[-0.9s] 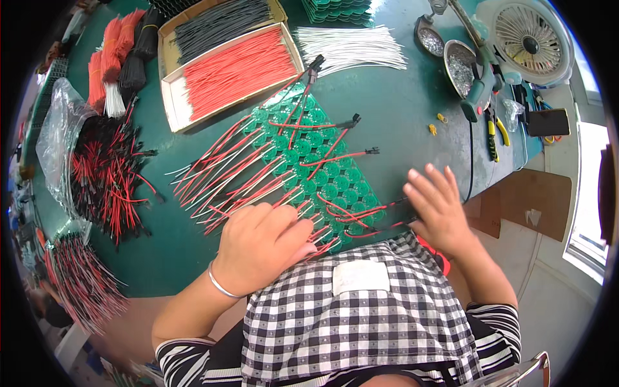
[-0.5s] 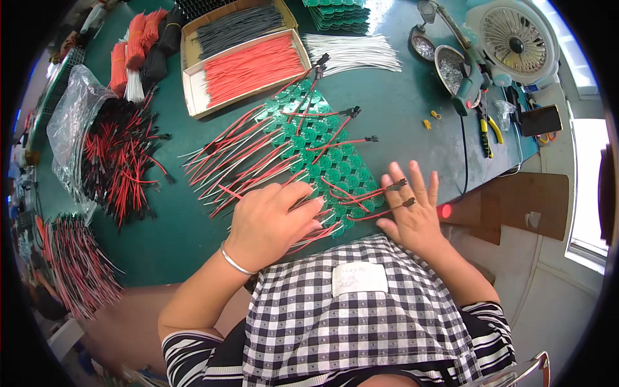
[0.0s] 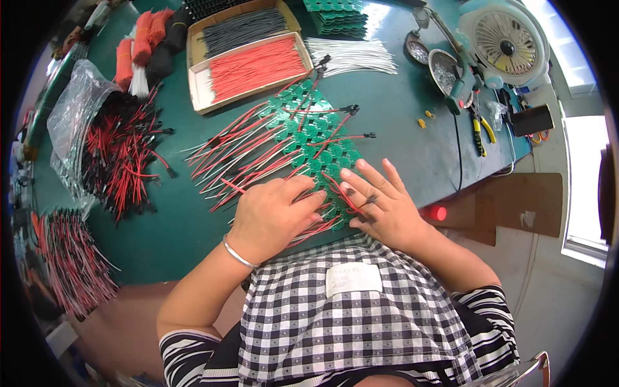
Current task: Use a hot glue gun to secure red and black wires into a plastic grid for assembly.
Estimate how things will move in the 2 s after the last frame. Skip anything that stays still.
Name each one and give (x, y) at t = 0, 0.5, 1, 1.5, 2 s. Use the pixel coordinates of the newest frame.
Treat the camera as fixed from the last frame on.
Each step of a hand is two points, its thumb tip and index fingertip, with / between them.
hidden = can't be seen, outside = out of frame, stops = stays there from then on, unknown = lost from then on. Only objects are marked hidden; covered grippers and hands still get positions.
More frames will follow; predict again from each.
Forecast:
red and black wire with connector: (348, 201) (298, 208) hidden hidden hidden
red and black wire with connector: (352, 213) (312, 226) hidden hidden hidden
red and black wire with connector: (340, 138) (340, 138) (340, 138) (318, 114) hidden
red and black wire with connector: (317, 112) (317, 112) (317, 112) (305, 102) hidden
red and black wire with connector: (309, 97) (309, 97) (309, 97) (309, 86) (267, 100)
thin red stick: (235, 187) (175, 202) (215, 205) (221, 205) (223, 211)
left hand: (313, 219)/(321, 197) (270, 202)/(274, 173) (308, 219)/(301, 173) (316, 223)/(310, 179) (319, 228)/(314, 184)
right hand: (352, 223)/(340, 185) (323, 238)/(319, 177) (349, 189)/(361, 142) (310, 150)/(324, 86) (281, 171)/(286, 94)

